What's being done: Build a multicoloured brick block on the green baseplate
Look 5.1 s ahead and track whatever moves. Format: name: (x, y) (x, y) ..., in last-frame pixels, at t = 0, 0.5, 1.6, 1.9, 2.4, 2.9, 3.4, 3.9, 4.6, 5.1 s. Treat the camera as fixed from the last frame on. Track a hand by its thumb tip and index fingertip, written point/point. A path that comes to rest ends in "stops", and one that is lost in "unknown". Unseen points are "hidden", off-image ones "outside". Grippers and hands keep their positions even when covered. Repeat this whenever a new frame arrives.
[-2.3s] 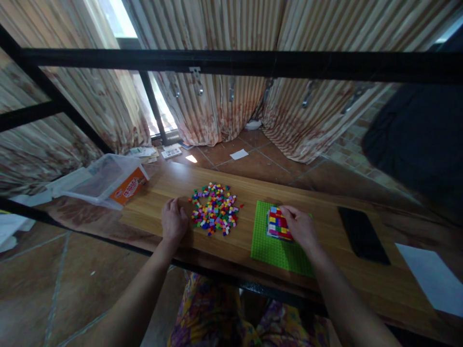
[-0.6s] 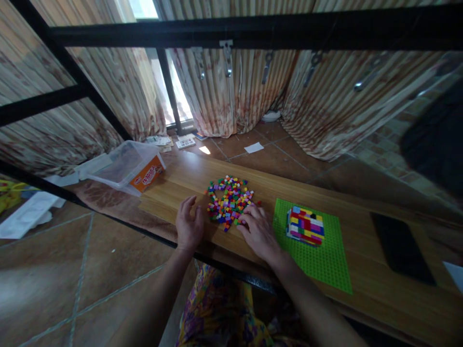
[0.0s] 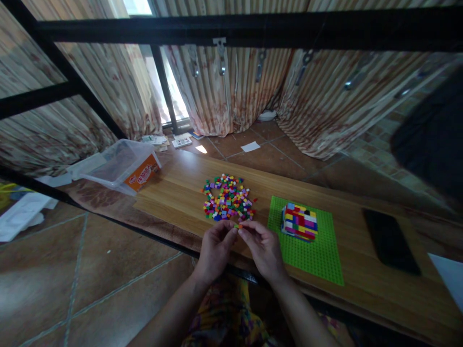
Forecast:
small lime green brick: (237, 227) (244, 223) (275, 239) (307, 215) (303, 208) hidden hidden hidden hidden hidden
left hand: (241, 229)/(238, 231) (239, 228)/(237, 230) (279, 237)/(275, 243) (282, 222)/(285, 221) (287, 218)/(294, 203) (291, 223)/(299, 208) (293, 220)/(298, 208) (291, 221)/(299, 208) (289, 228)/(283, 208) (271, 239)/(270, 217)
right hand: (241, 229)/(239, 226) (248, 220)/(244, 221) (279, 242)/(269, 237) (311, 217)/(309, 216) (304, 210)/(303, 210) (302, 211)/(303, 208) (306, 210)/(302, 207) (304, 208)/(301, 206) (327, 215)/(315, 205) unknown

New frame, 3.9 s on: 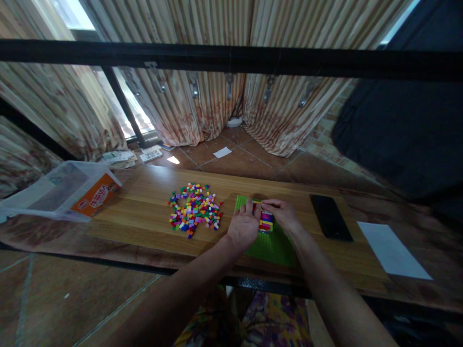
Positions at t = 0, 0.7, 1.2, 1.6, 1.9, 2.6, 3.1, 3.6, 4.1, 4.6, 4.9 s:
small white brick: hidden hidden hidden hidden hidden (195, 221) (209, 231) (213, 231) hidden hidden hidden
small dark green brick: hidden hidden hidden hidden hidden hidden hidden hidden (191, 236) (195, 237) (201, 238)
left hand: (253, 218)/(259, 205) (252, 225)/(246, 208) (233, 239)/(231, 218) (179, 244)/(180, 231) (174, 241)/(173, 228) (192, 234)/(194, 226) (207, 239)/(208, 233) (206, 237)/(210, 235) (193, 239)/(192, 238) (197, 239)/(199, 238) (201, 240)/(201, 238)
right hand: (261, 204)/(261, 204) (279, 207)/(272, 200) unknown

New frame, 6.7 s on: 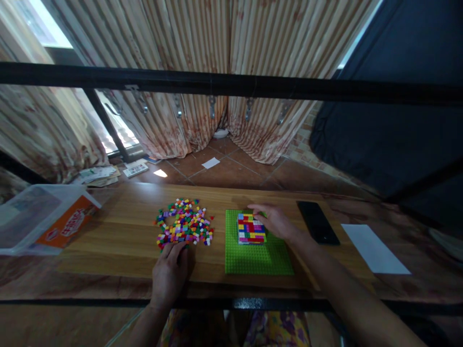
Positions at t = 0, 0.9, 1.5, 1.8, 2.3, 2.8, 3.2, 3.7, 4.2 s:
left hand: (185, 249)/(187, 244) (152, 234)/(152, 225) stops
right hand: (256, 215)/(247, 208) (202, 243)/(204, 244) (203, 240)/(202, 242) (205, 236)/(206, 237) (209, 235)/(211, 237) (211, 226)/(209, 227) (215, 226)/(216, 226) (263, 224)/(260, 220) (256, 217)/(256, 212)

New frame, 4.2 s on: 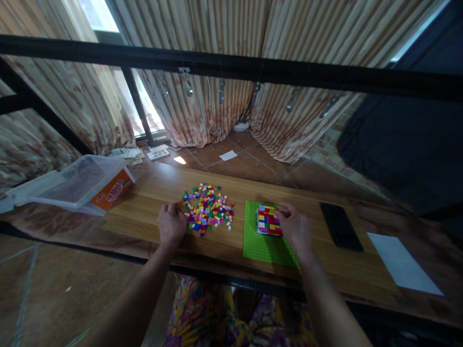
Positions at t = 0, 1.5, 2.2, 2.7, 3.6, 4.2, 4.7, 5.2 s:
small white brick: (229, 227) (229, 227) (229, 226) (273, 218) (275, 205) (276, 207) hidden hidden
right hand: (277, 210)/(277, 205) (278, 208)/(274, 206) (229, 229)/(228, 225) (274, 218)/(270, 216) (278, 206)/(271, 209) (276, 207)/(272, 211) (275, 209)/(271, 211) (292, 207)/(285, 206)

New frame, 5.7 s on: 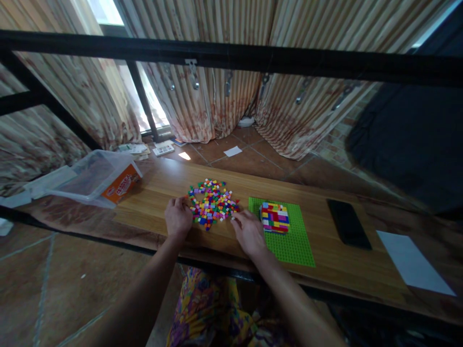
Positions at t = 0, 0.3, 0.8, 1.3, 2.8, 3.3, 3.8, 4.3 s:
right hand: (233, 220)/(228, 220) (233, 219)/(228, 221) (268, 220)/(262, 218) (288, 208)/(284, 209) (281, 203)/(276, 205) (286, 203)/(279, 204) (264, 229)/(281, 203) (261, 223)/(273, 204)

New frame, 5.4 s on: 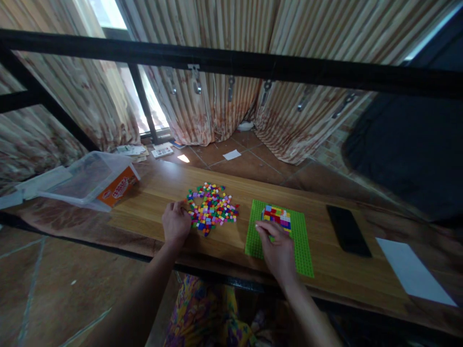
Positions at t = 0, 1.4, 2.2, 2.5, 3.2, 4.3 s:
small white brick: (257, 225) (286, 212) (283, 212) hidden hidden hidden
right hand: (261, 227)/(255, 224) (290, 210)/(285, 207) (287, 211)/(283, 209) (292, 212)/(288, 207) (221, 223)/(218, 225) (291, 217)/(292, 212)

